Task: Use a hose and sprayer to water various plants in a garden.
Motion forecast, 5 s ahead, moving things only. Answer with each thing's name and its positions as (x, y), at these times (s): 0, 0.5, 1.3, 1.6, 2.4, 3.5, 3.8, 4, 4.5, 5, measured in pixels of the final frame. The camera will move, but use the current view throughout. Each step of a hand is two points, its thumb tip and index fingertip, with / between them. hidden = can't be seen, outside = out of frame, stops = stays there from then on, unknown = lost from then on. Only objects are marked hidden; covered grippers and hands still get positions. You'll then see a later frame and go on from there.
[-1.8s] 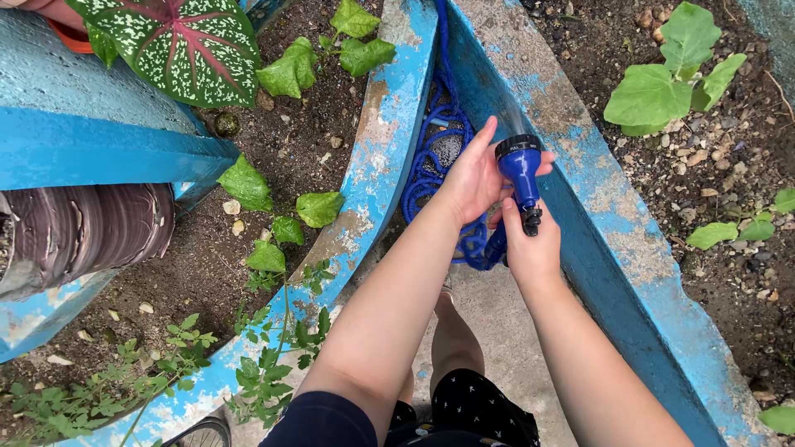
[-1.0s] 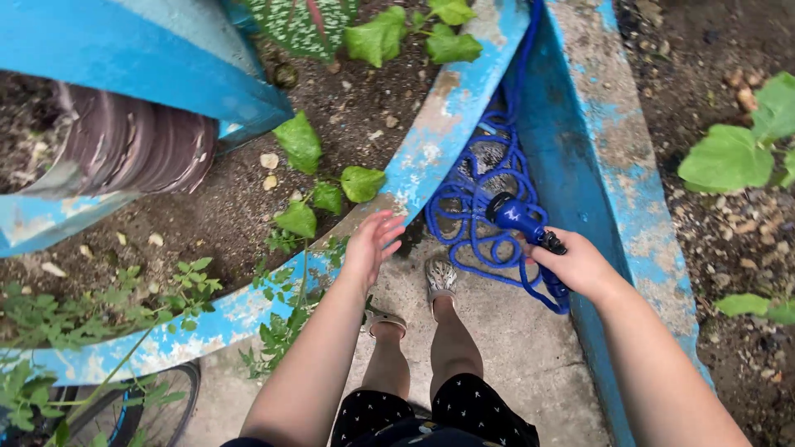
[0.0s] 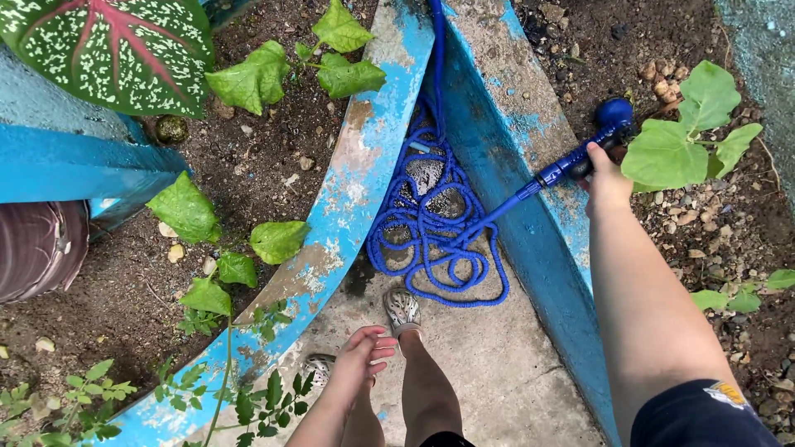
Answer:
leggy tomato seedling: (234, 372) (234, 372) (307, 303) (303, 285) (189, 277) (213, 253) (208, 266) (246, 268) (161, 307) (160, 299)
left hand: (371, 337)/(383, 331) (356, 360)/(364, 341) (275, 308)/(305, 304) (240, 276)/(264, 272) (236, 227)/(230, 204) (235, 238)/(255, 234) (233, 239)/(257, 236) (230, 236)/(250, 229) (228, 215)/(248, 210) (217, 214)/(233, 208)
right hand: (592, 145)/(608, 147) (465, 221)/(469, 204) (261, 217)/(263, 204) (276, 201)/(283, 190) (253, 188)/(264, 184) (298, 192)/(310, 195) (290, 196)/(306, 195) (301, 203)/(312, 199) (267, 194)/(278, 183) (282, 207)/(284, 202)

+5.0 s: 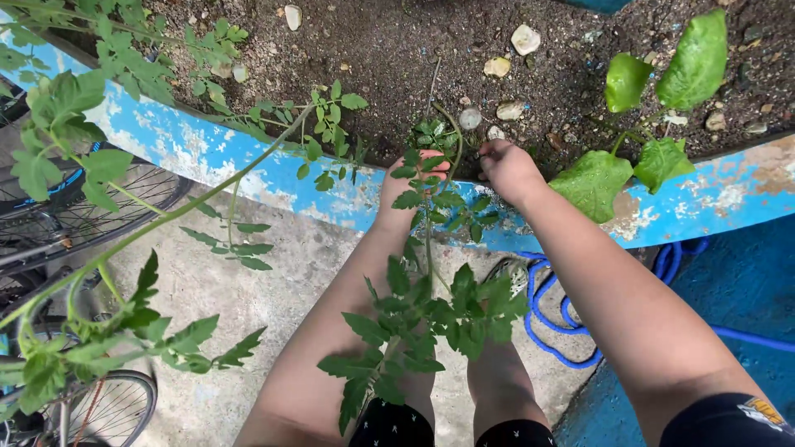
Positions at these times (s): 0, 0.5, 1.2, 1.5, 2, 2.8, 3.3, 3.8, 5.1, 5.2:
blue hose spray nozzle: hidden hidden hidden hidden outside (789, 119) (655, 321) (557, 410) (556, 159) (548, 165)
leggy tomato seedling: (429, 255) (432, 235) (474, 233) (451, 255) (439, 377) stops
left hand: (419, 156)/(435, 152) (413, 164)/(416, 161) (449, 186)/(453, 186) (432, 202)/(430, 190) (514, 171)/(529, 165) (474, 280)/(486, 272) (496, 324)/(508, 308) (497, 315)/(540, 297) (497, 110)/(538, 112) (494, 98)/(537, 118)
right hand: (484, 162)/(481, 157) (472, 188)/(461, 191) (501, 187)/(487, 193) (555, 210)/(539, 209) (658, 240)/(648, 235) (763, 108)/(756, 120) (612, 308)/(605, 307) (547, 356)/(555, 361) (543, 188)/(549, 208) (547, 189)/(561, 205)

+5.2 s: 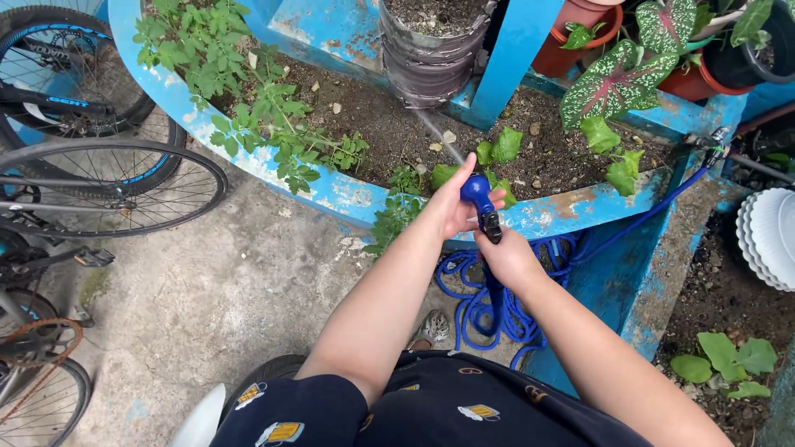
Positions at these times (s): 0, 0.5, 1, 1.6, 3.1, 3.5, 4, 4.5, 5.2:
blue hose spray nozzle: (482, 205) (490, 196) (488, 196) (495, 190) hidden (387, 60) (355, 71) (384, 74) (411, 36)
left hand: (471, 156)/(490, 184) (476, 149)/(505, 171) (483, 150)/(503, 165) (414, 153)/(434, 158) (278, 181)/(286, 173) (284, 187)/(293, 179) (265, 192)/(274, 182) (279, 181)/(289, 174) (267, 185)/(277, 177)
right hand: (476, 231)/(481, 248) (477, 227)/(475, 246) (479, 228)/(485, 245) (493, 222)/(500, 226) unknown

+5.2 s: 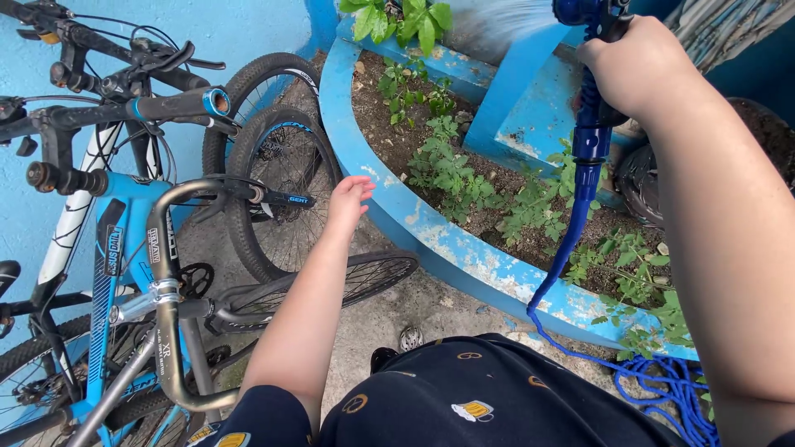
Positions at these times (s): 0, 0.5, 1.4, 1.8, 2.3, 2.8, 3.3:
blue hose spray nozzle: (596, 56) (589, 69) (558, 111) (549, 125) (518, 96) (536, 98) (577, 92)
left hand: (361, 185)/(370, 180) (364, 189)/(373, 183) (364, 174)/(373, 169) (352, 181)/(361, 176) (334, 183)/(343, 178) (328, 180)/(337, 174) (336, 182)/(345, 177)
right hand: (585, 52)/(598, 52) (583, 17)/(586, 33) (544, 118)/(551, 126) (536, 138)/(558, 143) (509, 109)/(526, 107) (521, 106)/(543, 97) (562, 99)/(575, 71)

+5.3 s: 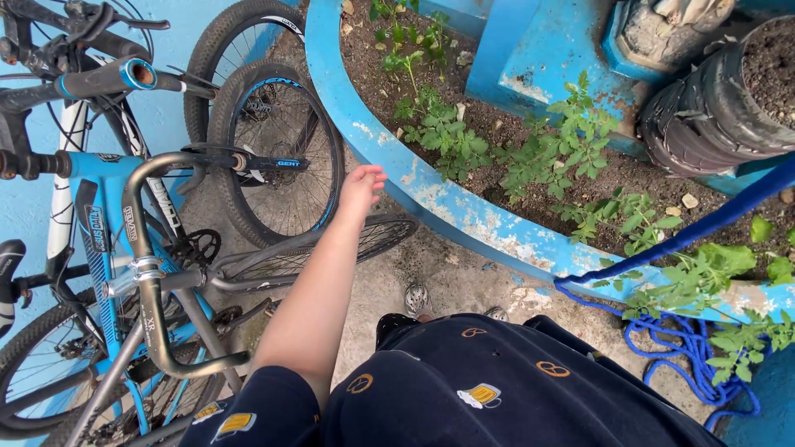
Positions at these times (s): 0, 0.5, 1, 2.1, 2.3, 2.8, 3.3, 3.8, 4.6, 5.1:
blue hose spray nozzle: hidden hidden (663, 69) (579, 153) (557, 184) (551, 191) (523, 194) (539, 194) (623, 250) (735, 302)
left hand: (373, 175)/(382, 169) (366, 208)/(374, 203) (370, 211)/(379, 207) (470, 151)/(484, 156) (510, 157)/(541, 191) (540, 141)/(567, 177) (528, 149)/(544, 185) (529, 142)/(557, 178) (432, 201)/(439, 211) (429, 202)/(435, 210)

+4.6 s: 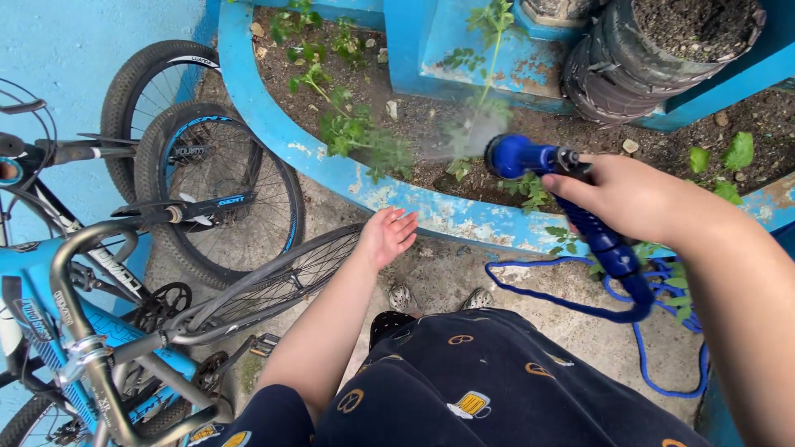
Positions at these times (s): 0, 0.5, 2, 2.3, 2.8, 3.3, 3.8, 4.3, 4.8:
blue hose spray nozzle: (553, 171) (688, 153) (482, 178) (490, 184) (625, 122) (485, 146) (469, 134) (480, 142) (474, 148)
left hand: (391, 207)/(404, 212) (390, 209)/(400, 213) (458, 135)/(490, 146) (428, 152)/(451, 163) (381, 189)/(397, 190) (469, 97)/(491, 115) (436, 99)/(476, 98) (449, 98)/(488, 111) (450, 104)/(484, 102)
right hand: (541, 183)/(571, 205) (675, 169)/(709, 188) (480, 212)/(490, 205) (487, 203)/(497, 207) (592, 155)/(604, 170) (484, 187)/(512, 171) (468, 177)/(481, 157) (478, 175)/(487, 173) (472, 179)/(476, 173)

